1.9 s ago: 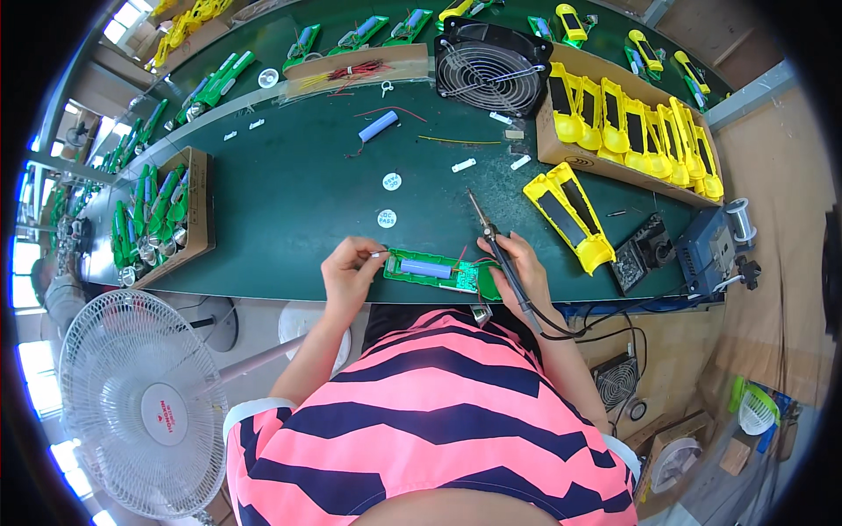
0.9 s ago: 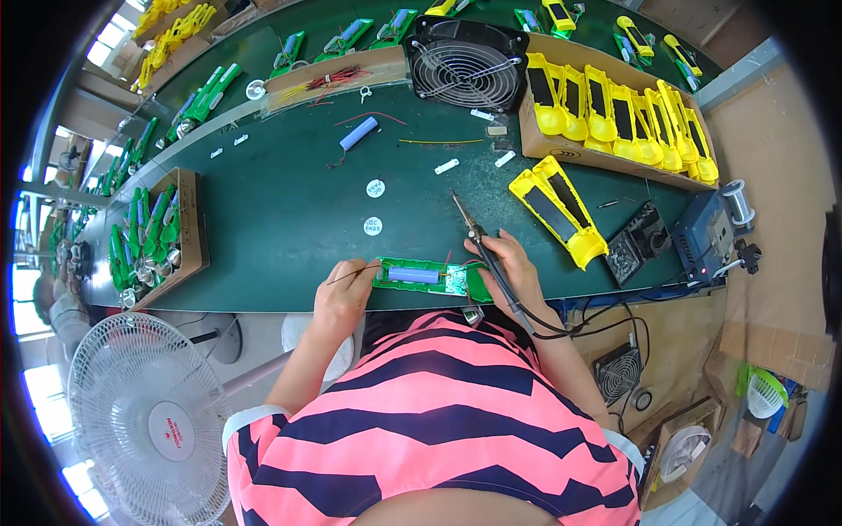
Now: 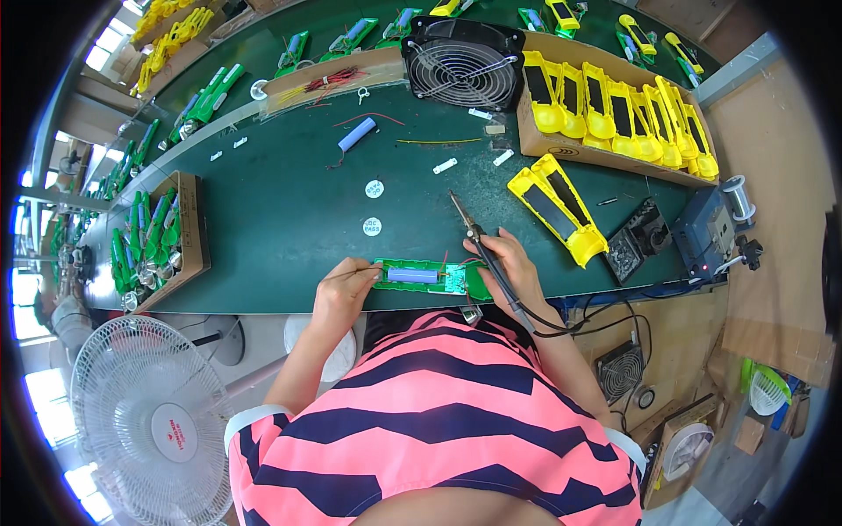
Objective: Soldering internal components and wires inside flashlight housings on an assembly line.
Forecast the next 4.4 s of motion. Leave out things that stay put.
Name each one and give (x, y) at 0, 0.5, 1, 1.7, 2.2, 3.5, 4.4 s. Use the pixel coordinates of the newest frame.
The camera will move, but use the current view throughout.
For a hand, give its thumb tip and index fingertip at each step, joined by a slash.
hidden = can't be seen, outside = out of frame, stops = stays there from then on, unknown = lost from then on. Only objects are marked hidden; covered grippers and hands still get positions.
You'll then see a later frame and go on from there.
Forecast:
soldering iron: (492, 268) (492, 267) (565, 264) (561, 258) (535, 287) (519, 256) (517, 253)
yellow flashlight housing with solar panel: (543, 210) (543, 210) (541, 208) (525, 199) (471, 256) (462, 253) (461, 251)
left hand: (372, 280)/(376, 268) (382, 321)/(373, 267) (482, 280)/(493, 255) (488, 282)/(503, 255) (433, 248)/(435, 242) (417, 245)/(423, 246) (418, 244)/(422, 244)
right hand: (481, 268)/(483, 241) (478, 268)/(482, 242) (555, 258)/(569, 238) (546, 254)/(558, 236) (511, 288)/(517, 269) (503, 253)/(503, 247) (494, 253)/(497, 245)

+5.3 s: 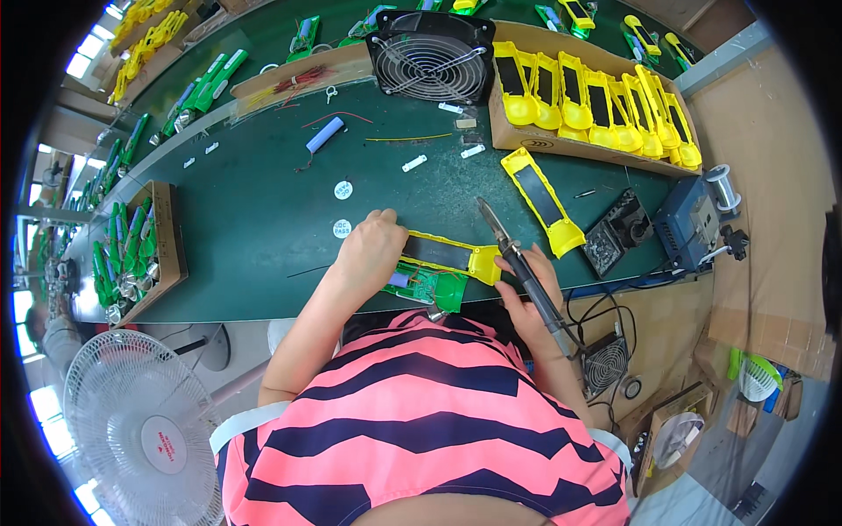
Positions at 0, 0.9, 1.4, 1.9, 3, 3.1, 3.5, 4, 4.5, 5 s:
soldering iron: (522, 272) (518, 269) (524, 265) (517, 245) (474, 275) (481, 269) (508, 269) (521, 293) (520, 292) (533, 293)
green flashlight housing with battery and circuit board: (416, 283) (416, 283) (416, 283) (416, 283) (412, 277) (418, 272) (421, 264) stops
yellow flashlight housing with solar panel: (445, 254) (441, 254) (419, 241) (419, 242) (422, 238) (427, 232) (426, 220) stops
left hand: (389, 243)/(390, 247) (434, 284)/(451, 267) (429, 252)/(429, 250) (427, 249)/(427, 248) (429, 255)/(426, 239) (416, 261)/(411, 232) (423, 274)/(422, 268) unknown
right hand: (497, 283)/(506, 258) (490, 287)/(501, 251) (496, 266)/(505, 246) (503, 251)/(504, 239) (446, 304)/(467, 253) (454, 295)/(474, 245) (480, 280)/(487, 254) (502, 292)/(513, 278) (501, 292)/(509, 277) (518, 291)/(524, 275)

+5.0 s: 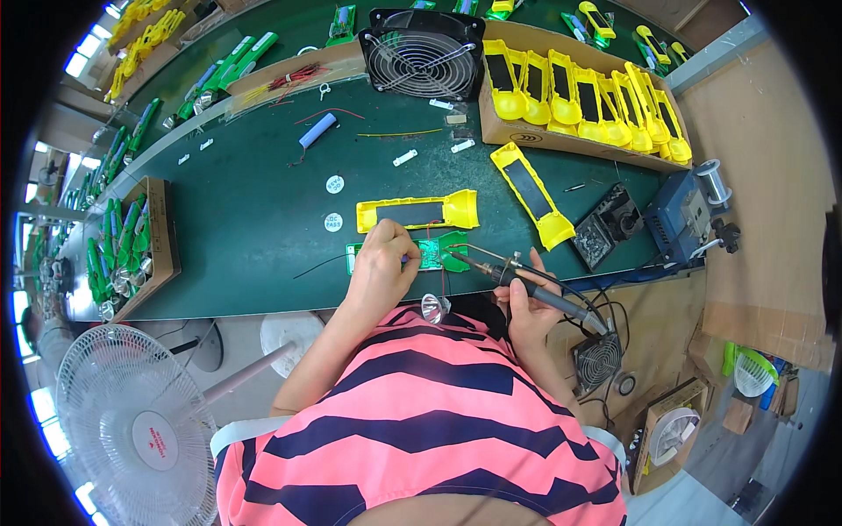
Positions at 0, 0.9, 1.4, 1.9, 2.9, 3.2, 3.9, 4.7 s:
soldering iron: (524, 285) (519, 291) (514, 287) (516, 287) (548, 264) (539, 255) (528, 263) (528, 269)
green flashlight housing with battery and circuit board: (412, 255) (412, 255) (412, 255) (412, 255) (412, 255) (426, 241) outside outside
yellow flashlight housing with solar panel: (416, 213) (416, 213) (416, 213) (416, 213) (402, 229) (408, 217) outside outside
yellow flashlight housing with solar panel: (531, 193) (531, 193) (531, 193) (531, 193) (522, 195) (501, 192) (496, 212) (500, 211)
left hand: (412, 261)/(411, 256) (401, 278)/(415, 259) (410, 276)/(422, 265) (409, 280)/(421, 268) (358, 252)/(353, 235) (377, 257)/(354, 230) (415, 17)/outside (441, 29)/(472, 28)
right hand: (508, 284)/(513, 268) (499, 287)/(505, 276) (498, 284)/(506, 271) (498, 284)/(502, 270) (541, 242)/(547, 229) (528, 237)/(527, 224) (515, 273)/(528, 252) (520, 269)/(529, 250)

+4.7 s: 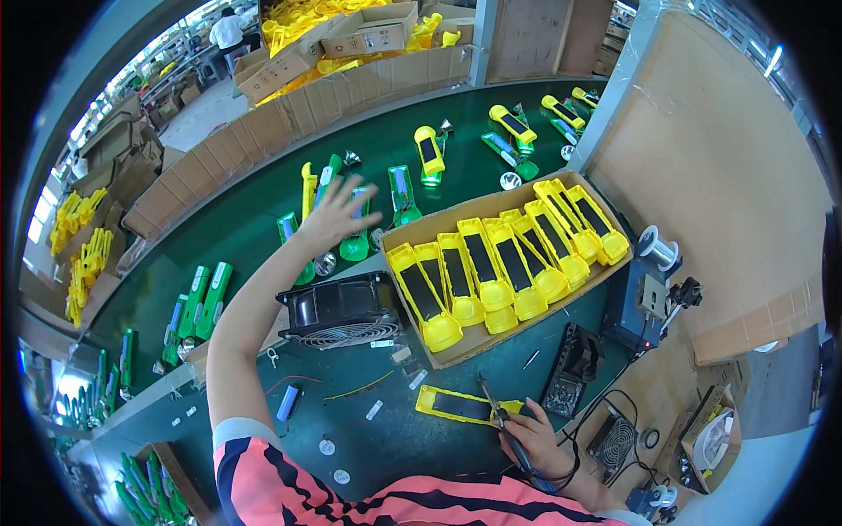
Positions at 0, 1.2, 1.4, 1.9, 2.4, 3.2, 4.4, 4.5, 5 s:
soldering iron: (510, 437) (521, 416) (492, 432) (481, 459) (454, 444) (489, 454) (485, 449) (484, 450) (473, 456)
yellow flashlight housing with solar panel: (467, 408) (459, 402) (432, 417) (413, 465) (411, 458) (417, 464) (416, 466) (415, 465) (392, 463)
green flashlight housing with battery and circuit board: (355, 224) (391, 505) outside stops
left hand: (344, 228)/(372, 216) (422, 471)/(421, 462) (418, 472)/(422, 466) (371, 466)/(372, 463) (373, 466)/(375, 464) (370, 466)/(376, 465) (411, 491)/(415, 481) (412, 488)/(417, 480) (405, 465)/(404, 464)
right hand: (504, 436)/(504, 426) (504, 415)/(500, 401) (475, 431)/(469, 418) (454, 467)/(452, 450) (443, 448)/(441, 441) (471, 462)/(467, 446) (469, 466)/(461, 445) (468, 466)/(458, 445) (455, 466)/(450, 450)

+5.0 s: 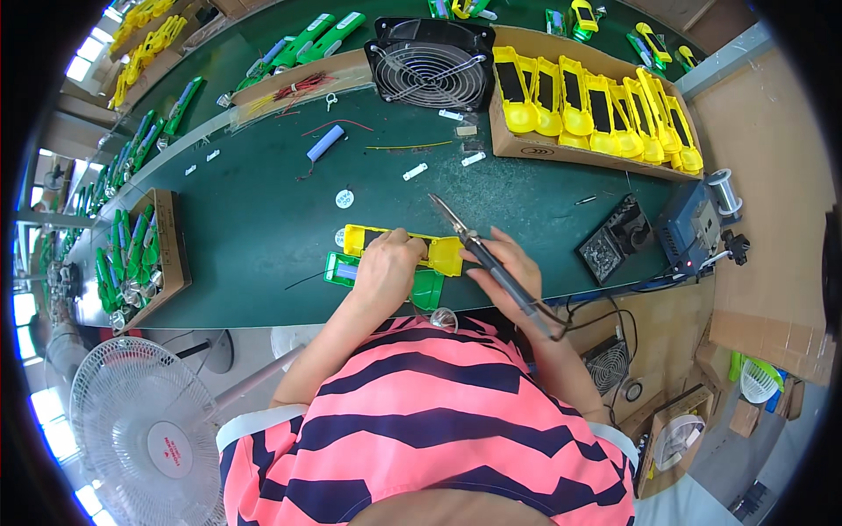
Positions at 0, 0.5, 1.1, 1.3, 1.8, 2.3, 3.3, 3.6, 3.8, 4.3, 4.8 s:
soldering iron: (493, 267) (506, 247) (514, 254) (495, 278) (459, 277) (474, 258) (500, 296) stops
yellow flashlight housing with solar panel: (404, 247) (403, 248) (403, 249) (404, 248) (412, 242) (409, 231) stops
green flashlight housing with battery and circuit board: (384, 279) (384, 279) (384, 279) (384, 279) (399, 280) (396, 267) stops
left hand: (416, 255)/(416, 253) (407, 259)/(414, 254) (412, 253)/(416, 252) (414, 252)/(417, 251) (388, 267)/(381, 247) (412, 280)/(416, 271) (402, 276)/(398, 273) (403, 277)/(397, 273) (402, 275)/(397, 272) (403, 273)/(398, 263) (355, 278)/(356, 262)
right hand: (468, 275)/(475, 246) (489, 252)/(491, 241) (501, 258)/(503, 247) (472, 287)/(483, 255) (432, 310)/(448, 250) (451, 293)/(446, 244) (478, 297)/(488, 278) (479, 293)/(490, 276) (487, 292)/(497, 275) (491, 296)/(500, 280) (485, 297)/(492, 281)

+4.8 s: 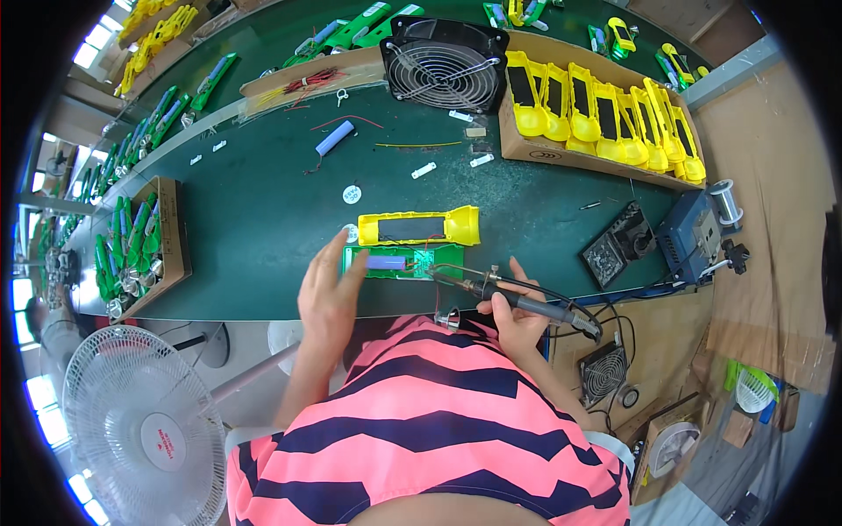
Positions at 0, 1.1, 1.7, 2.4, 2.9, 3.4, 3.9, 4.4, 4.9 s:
soldering iron: (510, 297) (507, 290) (527, 280) (472, 228) (463, 231) (500, 230) (631, 315) (584, 133) (653, 198)
yellow flashlight housing with solar panel: (583, 103) (583, 103) (583, 103) (583, 103) (583, 103) (583, 103) (583, 103) (582, 103) (591, 146)
left hand: (359, 275)/(361, 258) (402, 281)/(412, 274) (403, 283)/(412, 273) (367, 237)/(371, 234) (368, 237)/(369, 234) (373, 234)/(373, 231) (366, 234)/(367, 233) (368, 234)/(369, 236) (373, 220)/(377, 215)
right hand: (489, 298)/(496, 282) (491, 288)/(495, 275) (510, 280)/(515, 266) (452, 229)/(454, 223) (440, 233)/(442, 225) (485, 229)/(487, 223) (638, 318)/(630, 314) (558, 141)/(585, 108) (629, 179)/(638, 163)

